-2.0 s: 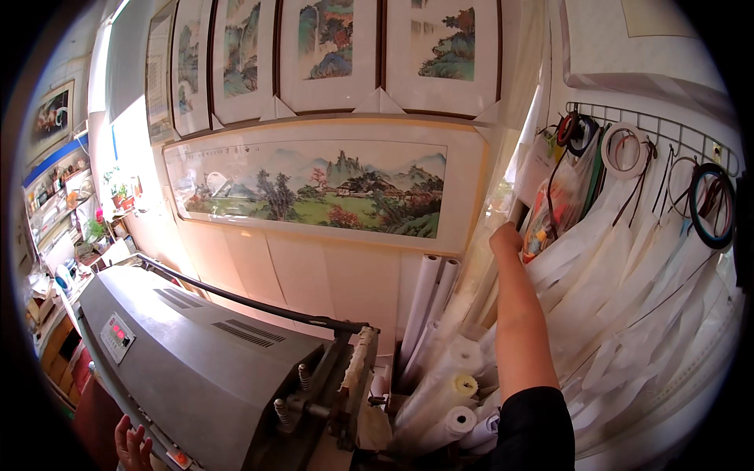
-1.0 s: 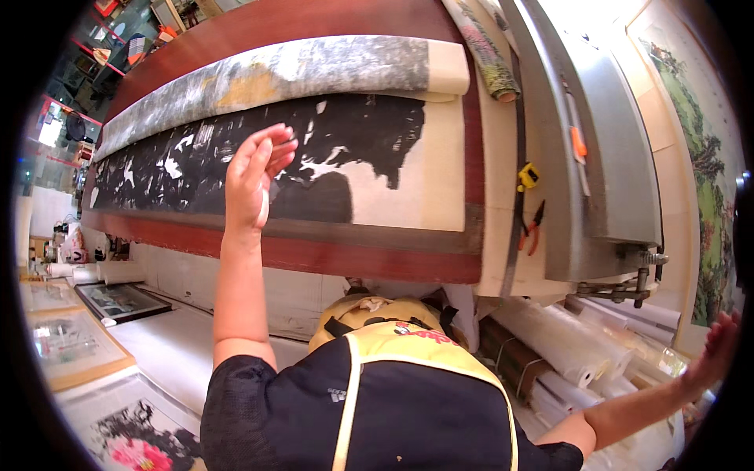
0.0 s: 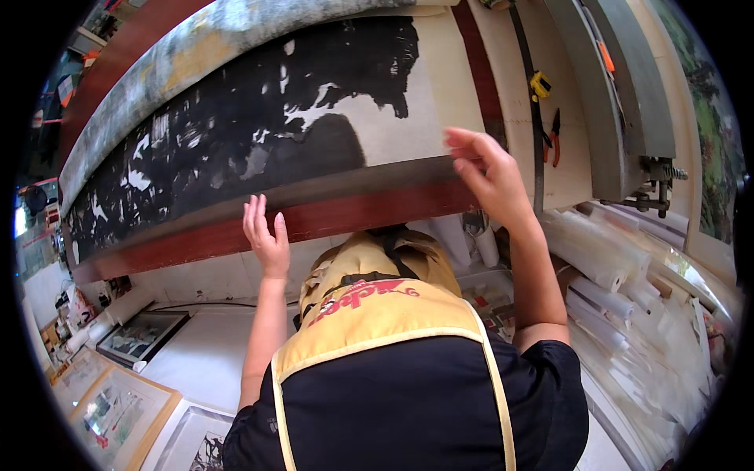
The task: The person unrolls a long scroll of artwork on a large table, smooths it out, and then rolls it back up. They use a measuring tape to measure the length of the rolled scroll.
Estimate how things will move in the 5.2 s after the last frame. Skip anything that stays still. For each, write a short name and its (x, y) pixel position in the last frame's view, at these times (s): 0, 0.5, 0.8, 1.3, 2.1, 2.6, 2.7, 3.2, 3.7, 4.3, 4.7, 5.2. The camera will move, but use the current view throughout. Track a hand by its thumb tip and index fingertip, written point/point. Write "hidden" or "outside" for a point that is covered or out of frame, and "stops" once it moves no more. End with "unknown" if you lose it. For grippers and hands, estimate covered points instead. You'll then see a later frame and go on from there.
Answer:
long black ink painting scroll: (230, 112) (243, 106) (252, 102) (184, 133) (133, 162) (137, 161) (129, 164) (123, 168) (119, 168) (111, 161) (135, 141) (129, 139)
left hand: (279, 216)/(263, 198) (288, 205)/(269, 184) (288, 207)/(268, 188) (213, 224)/(200, 215) (135, 238)/(141, 235) (121, 246)/(127, 243) (118, 248)/(126, 244) (117, 243)/(125, 239) (117, 250)/(127, 248) (104, 239)/(110, 236) (102, 167)/(103, 166) (105, 151)/(111, 148)
right hand: (461, 159)/(452, 135) (486, 139)/(491, 133) (485, 126)/(483, 127) (470, 113)/(478, 92) (244, 116)/(251, 106) (210, 128)/(216, 120) (190, 131)/(199, 123) (165, 114)/(177, 108) (158, 72)/(162, 74) (128, 42)/(144, 28) (123, 43)/(141, 20) (156, 73)/(157, 56)

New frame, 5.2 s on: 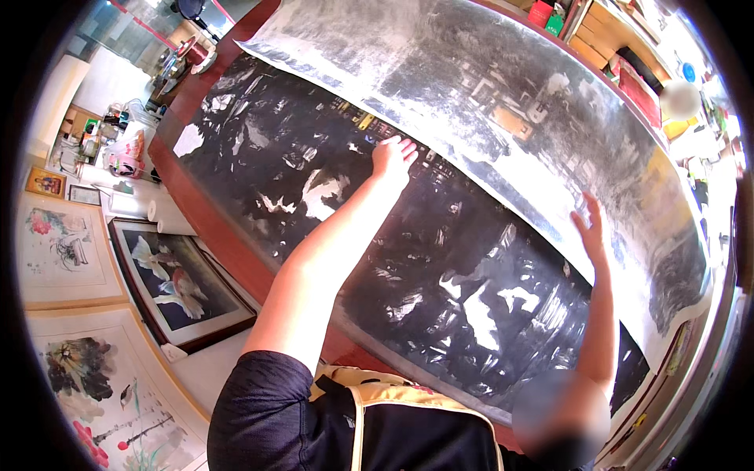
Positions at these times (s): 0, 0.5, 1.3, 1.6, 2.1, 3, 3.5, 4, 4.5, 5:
long black ink painting scroll: (436, 171) (439, 170) (456, 178) (449, 151) (469, 144) (591, 204) (584, 201) (446, 164) (419, 148) (415, 140)
left hand: (395, 139)/(396, 136) (410, 119)/(414, 126) (338, 226)/(339, 231) (338, 238)/(338, 247) (401, 246)/(415, 200) (378, 197)/(401, 149) (354, 175)/(373, 154) (406, 198)/(401, 158) (318, 170)/(333, 116) (293, 141)/(313, 112)
right hand: (573, 214)/(585, 193) (571, 254)/(566, 238) (542, 348)/(534, 339) (562, 348)/(553, 340) (592, 301)/(588, 288) (597, 315)/(622, 270) (609, 311)/(617, 282) (591, 308)/(608, 264) (600, 290)/(603, 246) (611, 299)/(621, 250)

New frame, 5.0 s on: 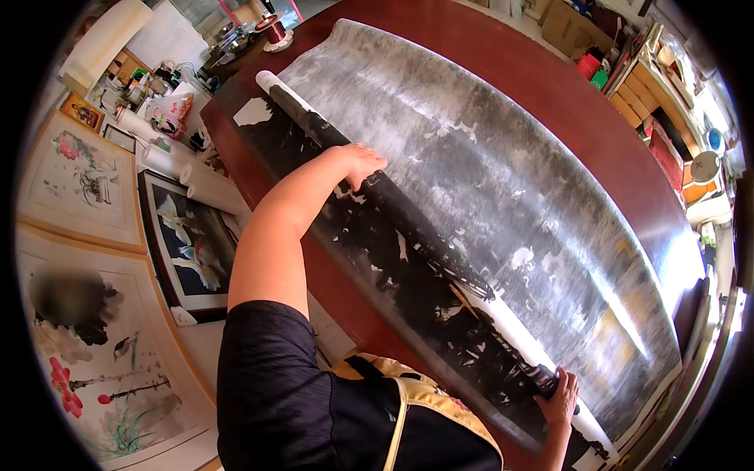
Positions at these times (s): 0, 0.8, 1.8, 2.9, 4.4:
long black ink painting scroll: (442, 230) (464, 216) (546, 291) (574, 274) (525, 173)
left hand: (352, 187)/(376, 168) (344, 216)/(374, 188) (412, 244)/(430, 200) (412, 201)/(428, 178) (481, 153)/(501, 123)
right hand: (538, 401)/(562, 369) (552, 402)/(564, 379) (566, 373)/(587, 351) (583, 373)/(593, 355) (627, 309)/(641, 270)

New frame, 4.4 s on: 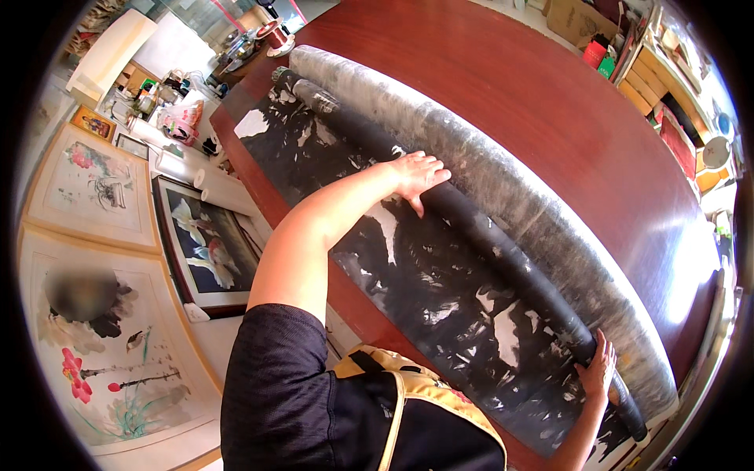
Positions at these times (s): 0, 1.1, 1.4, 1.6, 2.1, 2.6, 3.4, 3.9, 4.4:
long black ink painting scroll: (465, 230) (468, 325) (493, 366) (495, 355) (464, 325) (424, 303) (445, 272) (496, 253) (489, 279)
left hand: (420, 209)/(444, 175) (338, 277)/(365, 242) (340, 279)/(353, 243) (350, 293)/(384, 263) (372, 272)/(393, 249) (376, 289)/(389, 256) (367, 195)/(385, 176) (425, 48)/(436, 22) (334, 154)/(340, 123)
right hand: (579, 369)/(602, 332) (520, 425)/(542, 407) (489, 430)/(522, 407) (516, 405)/(541, 387) (538, 416)/(558, 392) (542, 421)/(560, 402) (599, 404)/(623, 372) unknown

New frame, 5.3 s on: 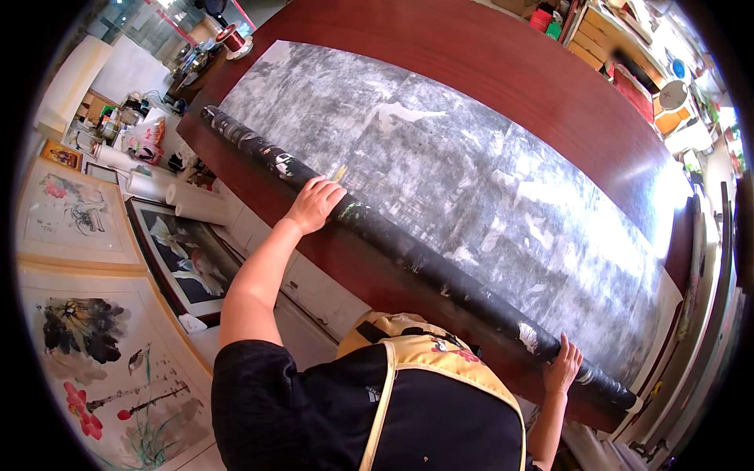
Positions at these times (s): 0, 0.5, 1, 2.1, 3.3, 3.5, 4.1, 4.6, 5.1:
long black ink painting scroll: (430, 235) (528, 283) (590, 321) (584, 319) (498, 252) (497, 238) (569, 270) (584, 273) (494, 229)
left hand: (329, 208)/(344, 191) (431, 287)/(481, 256) (529, 334)/(574, 309) (540, 350)/(567, 312) (470, 276)/(482, 248) (489, 256)/(493, 218) (461, 228)/(485, 205) (463, 237)/(473, 193) (478, 244)/(492, 216)
right hand: (548, 362)/(563, 334) (556, 329)/(583, 304) (635, 398)/(637, 397) (648, 374)/(653, 368) (593, 363)/(617, 329) (590, 348)/(617, 315) (591, 317)/(615, 292) (601, 306)/(614, 288) (607, 325)/(628, 297)

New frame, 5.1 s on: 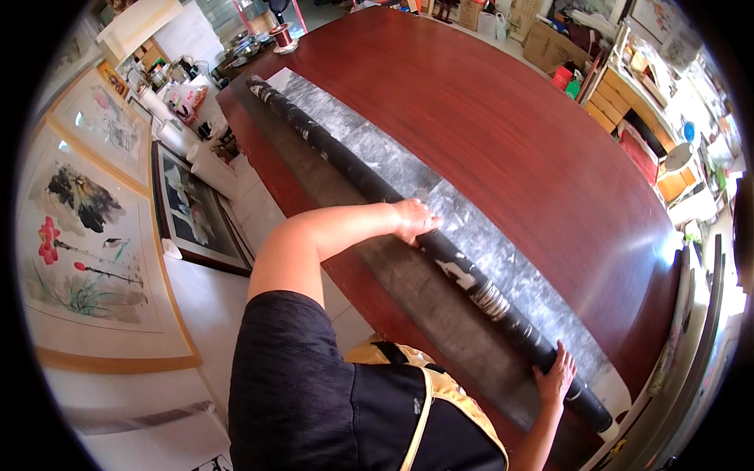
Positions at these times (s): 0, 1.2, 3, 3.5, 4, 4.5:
long black ink painting scroll: (430, 235) (543, 340) (481, 242) (492, 249) (496, 255) (499, 264)
yellow tape measure: (619, 443) (619, 443) (576, 376) (593, 368) (582, 376) (560, 359)
left hand: (413, 245)/(432, 225) (524, 349)/(558, 330) (493, 238)/(461, 217) (490, 238)/(454, 220) (499, 259)/(485, 236) (523, 303)/(520, 292)
right hand: (536, 372)/(562, 343) (621, 416)/(629, 420) (562, 373)/(577, 364) (582, 365)/(591, 354) (585, 373)/(574, 346) (564, 343)/(545, 331)

